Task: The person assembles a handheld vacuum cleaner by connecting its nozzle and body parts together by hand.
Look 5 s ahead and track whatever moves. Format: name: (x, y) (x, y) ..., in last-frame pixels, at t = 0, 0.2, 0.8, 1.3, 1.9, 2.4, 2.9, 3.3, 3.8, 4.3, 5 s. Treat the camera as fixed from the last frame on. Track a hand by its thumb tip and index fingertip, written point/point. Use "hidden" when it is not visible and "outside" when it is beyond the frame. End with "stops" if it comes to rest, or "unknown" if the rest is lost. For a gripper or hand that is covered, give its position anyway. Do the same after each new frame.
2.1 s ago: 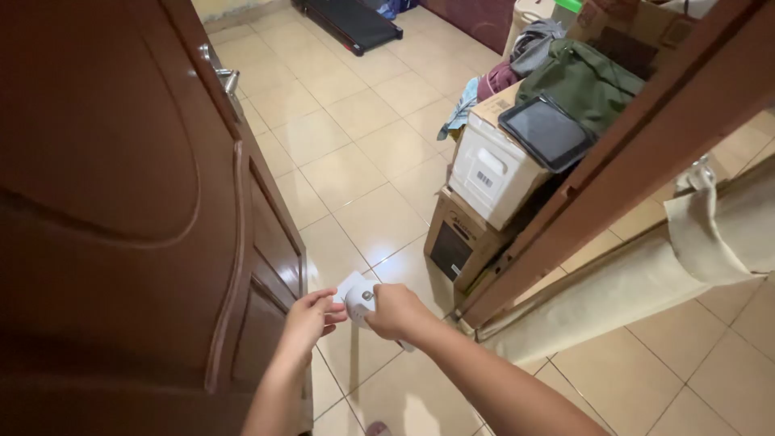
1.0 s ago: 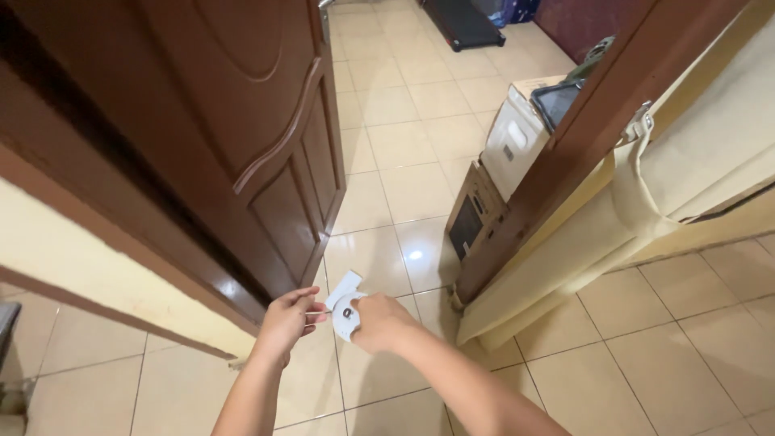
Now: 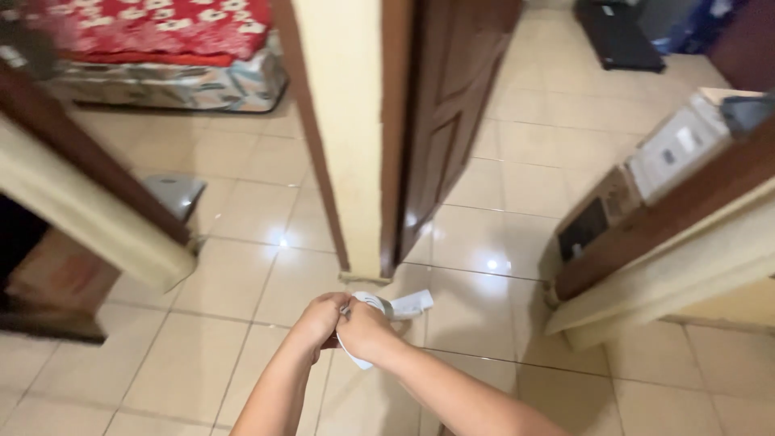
white stick vacuum cleaner: (367, 305) (315, 331) (259, 309) (272, 238) (212, 168) (178, 114) (190, 53) (219, 32) outside outside outside
left hand: (345, 299)/(358, 303) (283, 323)/(300, 328) (245, 306)/(257, 301) (256, 246)/(270, 242) (193, 172)/(206, 173) (156, 116)/(169, 119) (167, 52)/(177, 56) (186, 16)/(195, 23) outside outside outside
right hand: (337, 315)/(342, 302) (277, 348)/(290, 335) (246, 320)/(248, 304) (263, 248)/(273, 230) (202, 175)/(219, 163) (167, 121)/(187, 118) (181, 61)/(197, 60) (210, 32)/(226, 33) outside outside outside

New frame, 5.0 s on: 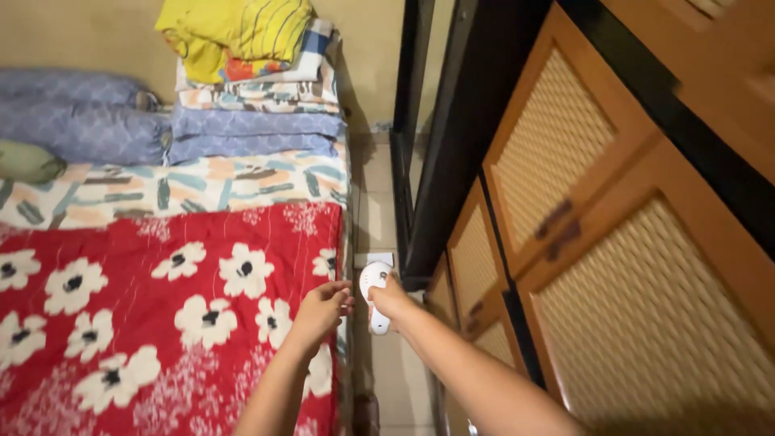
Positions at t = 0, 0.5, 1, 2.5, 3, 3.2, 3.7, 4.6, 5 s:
white stick vacuum cleaner: (375, 280) (358, 196) (345, 124) (356, 81) (361, 81) (360, 86) (331, 68) (318, 66) (323, 81)
left hand: (344, 294)/(350, 287) (317, 195)/(324, 194) (323, 123)/(328, 125) (337, 88)/(341, 92) (340, 91)/(343, 95) (345, 90)/(348, 97) (334, 71)/(323, 86) (302, 88)/(311, 91) (315, 99)/(319, 100)
right hand: (369, 295)/(375, 276) (352, 201)/(356, 194) (336, 128)/(348, 119) (355, 92)/(354, 83) (361, 88)/(362, 80) (356, 93)/(361, 87) (336, 67)/(330, 69) (313, 44)/(316, 48) (321, 55)/(322, 55)

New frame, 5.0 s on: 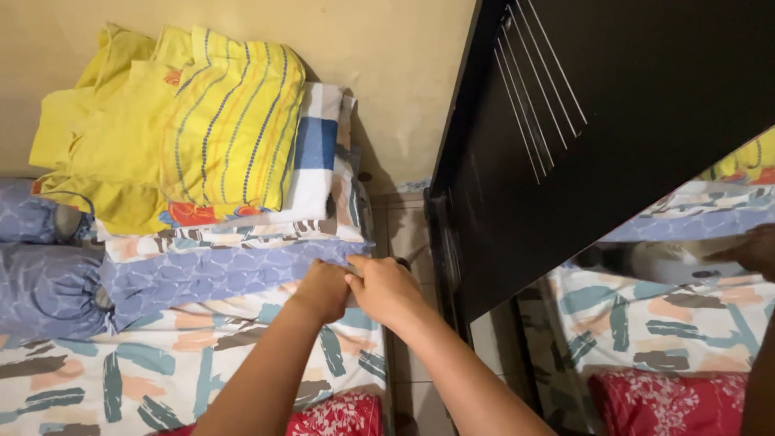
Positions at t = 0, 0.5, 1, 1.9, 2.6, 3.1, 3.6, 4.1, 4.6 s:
white stick vacuum cleaner: (351, 286) (334, 302) (352, 323) (416, 351) (401, 268) (429, 389) outside outside outside
left hand: (336, 298)/(344, 294) (297, 310)/(330, 298) (338, 344)/(342, 325) (416, 425)/(403, 359) (359, 324)/(355, 300) outside/(401, 415) outside outside outside
right hand: (349, 275)/(349, 257) (340, 292)/(339, 269) (345, 305)/(349, 280) (409, 357)/(420, 334) (404, 281)/(414, 254) (426, 407)/(425, 387) outside outside outside

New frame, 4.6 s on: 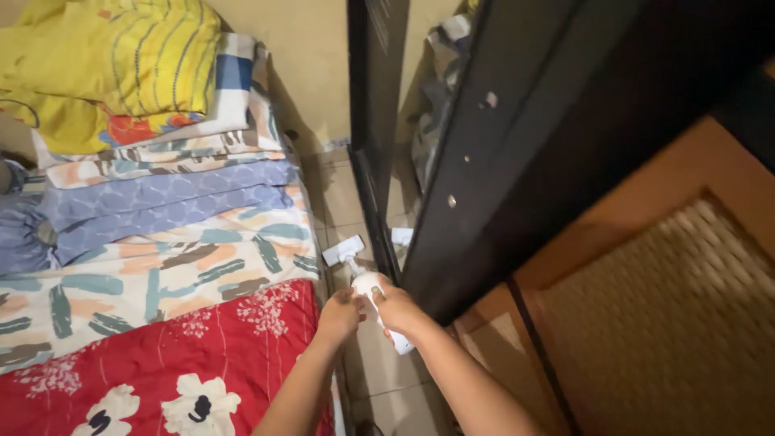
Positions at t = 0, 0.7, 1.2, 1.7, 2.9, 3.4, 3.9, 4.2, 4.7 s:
white stick vacuum cleaner: (369, 287) (414, 404) (404, 349) (384, 335) outside outside outside outside outside
left hand: (360, 299)/(355, 291) (402, 407)/(386, 386) (381, 365)/(379, 355) (358, 338)/(356, 331) outside outside outside outside outside
right hand: (374, 290)/(375, 276) outside/(425, 394) (408, 381)/(423, 341) (389, 356)/(395, 324) outside outside outside outside outside

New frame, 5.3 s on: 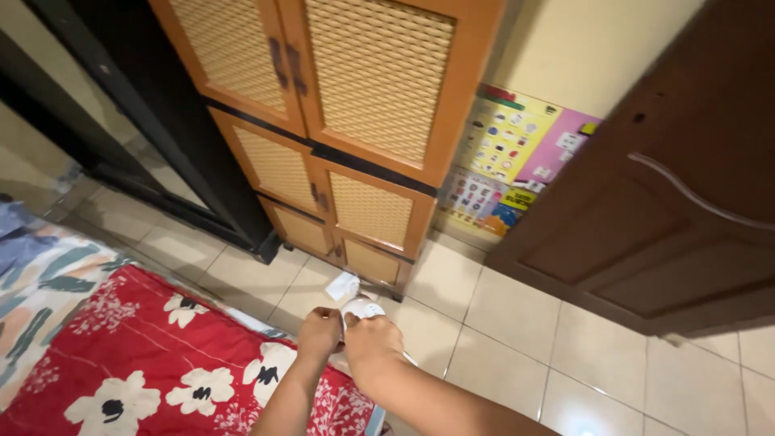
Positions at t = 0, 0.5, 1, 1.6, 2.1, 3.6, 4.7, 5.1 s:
white stick vacuum cleaner: (362, 311) (414, 361) (446, 434) (346, 356) (364, 349) (477, 323) outside outside
left hand: (334, 313)/(335, 317) (387, 350)/(392, 364) (415, 416)/(420, 426) (330, 359)/(324, 350) (341, 338)/(351, 350) (456, 331)/(460, 324) outside outside
right hand: (360, 346)/(355, 321) (423, 407)/(413, 374) outside (377, 401)/(347, 374) (382, 375)/(362, 363) (468, 347)/(490, 324) outside outside

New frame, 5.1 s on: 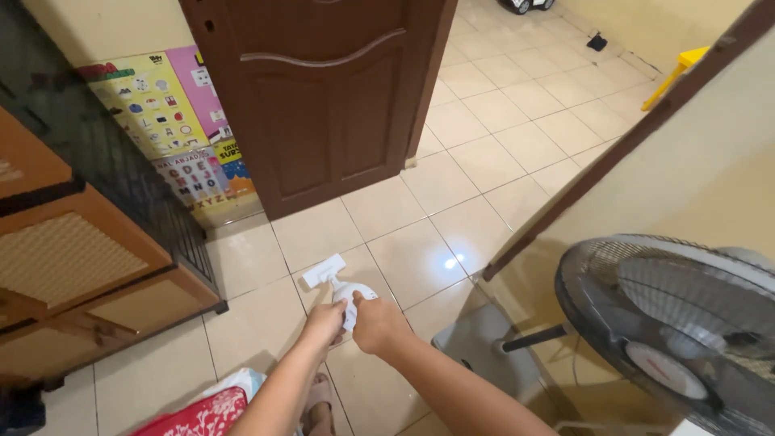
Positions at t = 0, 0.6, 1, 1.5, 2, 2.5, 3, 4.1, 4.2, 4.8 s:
white stick vacuum cleaner: (354, 299) (308, 231) (327, 242) (409, 299) (399, 254) (376, 206) (420, 250) (435, 189) (433, 181) (442, 196)
left hand: (345, 300)/(351, 314) (296, 241)/(303, 245) (318, 255)/(321, 260) (397, 293)/(396, 310) (391, 255)/(386, 254) (365, 212)/(364, 215) (413, 247)/(410, 251) (427, 191)/(427, 191) (423, 183)/(421, 185) (439, 197)/(431, 205)
right hand: (364, 326)/(358, 291) (315, 252)/(314, 226) (339, 257)/(329, 234) (414, 323)/(411, 298) (410, 276)/(404, 248) (386, 223)/(379, 201) (431, 265)/(425, 244) (442, 204)/(438, 184) (438, 191)/(433, 175) (446, 208)/(441, 189)

